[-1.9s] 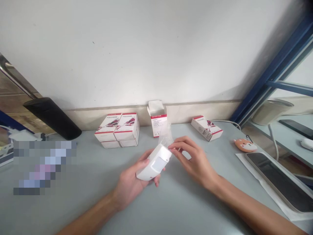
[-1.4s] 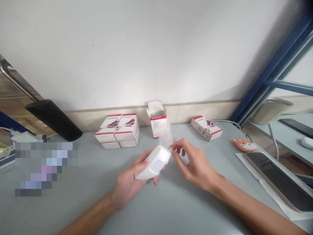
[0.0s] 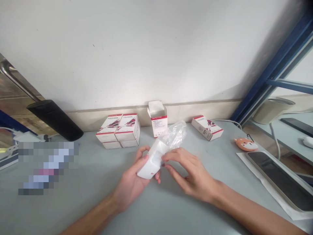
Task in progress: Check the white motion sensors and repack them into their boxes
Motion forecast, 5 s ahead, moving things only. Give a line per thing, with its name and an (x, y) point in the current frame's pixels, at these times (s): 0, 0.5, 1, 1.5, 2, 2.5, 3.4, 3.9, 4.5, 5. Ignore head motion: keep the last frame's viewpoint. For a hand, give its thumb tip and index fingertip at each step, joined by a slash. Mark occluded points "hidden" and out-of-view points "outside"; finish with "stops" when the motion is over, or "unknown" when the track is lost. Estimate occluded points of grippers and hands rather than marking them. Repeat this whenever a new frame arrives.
white motion sensor: (152, 161) (159, 161) (161, 155) (162, 158) (149, 149) (149, 152) (151, 154) (159, 159) (157, 164) (160, 153)
clear plastic bag: (170, 140) (168, 146) (164, 145) (162, 156) (150, 150) (150, 150) (152, 153) (159, 156) (154, 170) (157, 152)
left hand: (148, 154)/(153, 151) (152, 157)/(158, 160) (157, 163)/(159, 148) (165, 172)/(163, 158) (148, 148)/(154, 143) (148, 149)/(152, 141) (153, 156)/(154, 142) (158, 169)/(154, 151) (150, 153)/(159, 148) (151, 154)/(157, 161)
right hand: (171, 168)/(162, 162) (165, 162)/(161, 160) (164, 170)/(162, 153) (166, 172)/(162, 162) (173, 151)/(175, 155) (175, 147)/(176, 152) (169, 155)/(173, 159) (176, 148)/(182, 153) (174, 151)/(174, 159) (178, 144)/(178, 154)

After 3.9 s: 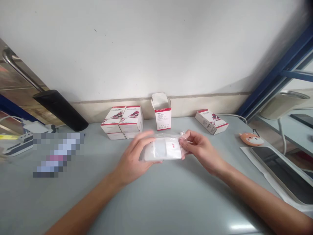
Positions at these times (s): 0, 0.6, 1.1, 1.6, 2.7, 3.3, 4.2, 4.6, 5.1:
white motion sensor: (162, 149) (160, 155) (163, 144) (157, 162) (159, 97) (152, 122) (155, 134) (155, 136) (156, 139)
clear plastic bag: (162, 147) (157, 160) (160, 143) (157, 162) (159, 96) (152, 122) (155, 134) (155, 136) (156, 139)
red and white detector box: (163, 116) (163, 116) (163, 116) (163, 116) (161, 119) (152, 129) (156, 142) stops
small white ball-joint mount: (182, 133) (182, 133) (182, 133) (182, 133) (182, 133) hidden hidden (188, 132) (182, 123)
left hand: (160, 160)/(157, 142) (154, 144)/(161, 140) (154, 145)/(159, 151) (151, 139)/(156, 156) (162, 114)/(149, 99) (153, 130)/(150, 119) (154, 142)/(143, 124) (154, 145)/(142, 128) (156, 148)/(145, 136)
right hand: (179, 140)/(185, 144) (177, 143)/(177, 151) (181, 136)/(181, 146) (169, 178)/(171, 162) (161, 106)/(160, 86) (163, 127)/(157, 119) (184, 132)/(180, 132) (188, 133)/(186, 133) (183, 128)/(182, 124)

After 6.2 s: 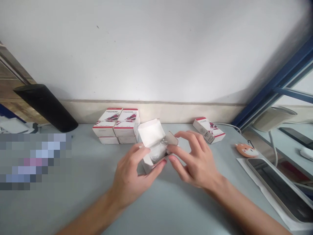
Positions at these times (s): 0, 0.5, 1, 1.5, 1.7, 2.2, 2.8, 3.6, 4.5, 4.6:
red and white detector box: (156, 156) (159, 155) (160, 158) (161, 157) (161, 157) (161, 155) (168, 165) (166, 163) (106, 117) (108, 116)
small white mounting plate: hidden (177, 147) (162, 153) (159, 155) (161, 153) (158, 144) hidden hidden hidden hidden
left hand: (160, 160)/(152, 160) (156, 160)/(147, 141) (165, 168)/(163, 162) (164, 170)/(161, 164) (165, 169)/(161, 165) (155, 161)/(154, 137) (160, 171)/(170, 154) (160, 167)/(162, 155) (81, 124)/(96, 119) (82, 123)/(95, 118)
right hand: (171, 157)/(169, 152) (175, 147)/(172, 145) (176, 157)/(165, 158) (168, 152)/(157, 158) (165, 154)/(153, 154) (186, 145)/(182, 137) (182, 166)/(184, 140) (177, 168)/(175, 160) (106, 129)/(93, 122) (106, 127)/(93, 120)

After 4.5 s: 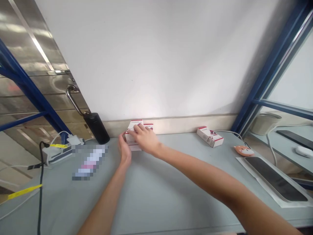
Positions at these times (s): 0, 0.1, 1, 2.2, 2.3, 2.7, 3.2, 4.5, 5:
red and white detector box: (210, 136) (210, 136) (210, 136) (181, 158) (181, 158) (185, 167) (185, 168) (180, 160) (186, 142)
left hand: (121, 134)/(127, 132) (122, 134)/(127, 131) (131, 134)/(123, 127) (184, 165)/(177, 142) (183, 166)/(178, 142) (181, 170)/(193, 162) (183, 171)/(194, 169) (182, 165)/(181, 160) (188, 145)/(188, 134)
right hand: (137, 137)/(129, 133) (136, 136)/(128, 131) (174, 130)/(168, 124) (188, 156)/(183, 143) (189, 156)/(183, 146) (194, 139)/(188, 146) (195, 144)/(189, 142) (192, 156)/(190, 157) (201, 134)/(202, 136)

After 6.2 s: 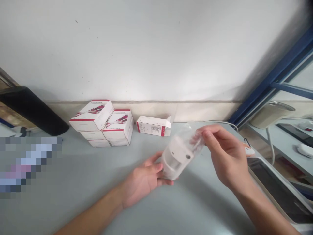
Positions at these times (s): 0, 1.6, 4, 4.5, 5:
white motion sensor: (176, 157) (162, 171) (155, 169) stops
clear plastic bag: (181, 150) (187, 142) stops
left hand: (164, 164)/(173, 154) (160, 156)/(172, 155) (154, 159)/(168, 160) (154, 160)/(167, 161) (153, 159)/(165, 160)
right hand: (206, 133)/(199, 139) (190, 131)/(189, 138) (221, 116)/(219, 124) (217, 117)/(216, 124) (218, 117)/(216, 124)

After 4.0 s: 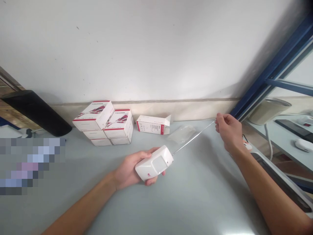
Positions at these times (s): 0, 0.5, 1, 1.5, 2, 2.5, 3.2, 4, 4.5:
white motion sensor: (154, 164) (154, 164) (153, 164) (151, 160) (152, 162) (153, 161) (153, 161) (152, 157) (155, 158)
left hand: (153, 155)/(166, 156) (153, 156)/(165, 157) (152, 155)/(163, 156) (148, 151)/(160, 153) (147, 153)/(162, 153) (149, 154)/(165, 154) (149, 154)/(165, 153) (148, 150)/(163, 149) (152, 152)/(163, 144)
right hand: (217, 113)/(216, 121) (214, 114)/(213, 121) (214, 114)/(213, 121) (190, 126)/(191, 133) (171, 147)/(176, 154) (202, 121)/(202, 125) (218, 114)/(216, 119) (177, 141)/(174, 145) (181, 139)/(178, 137)

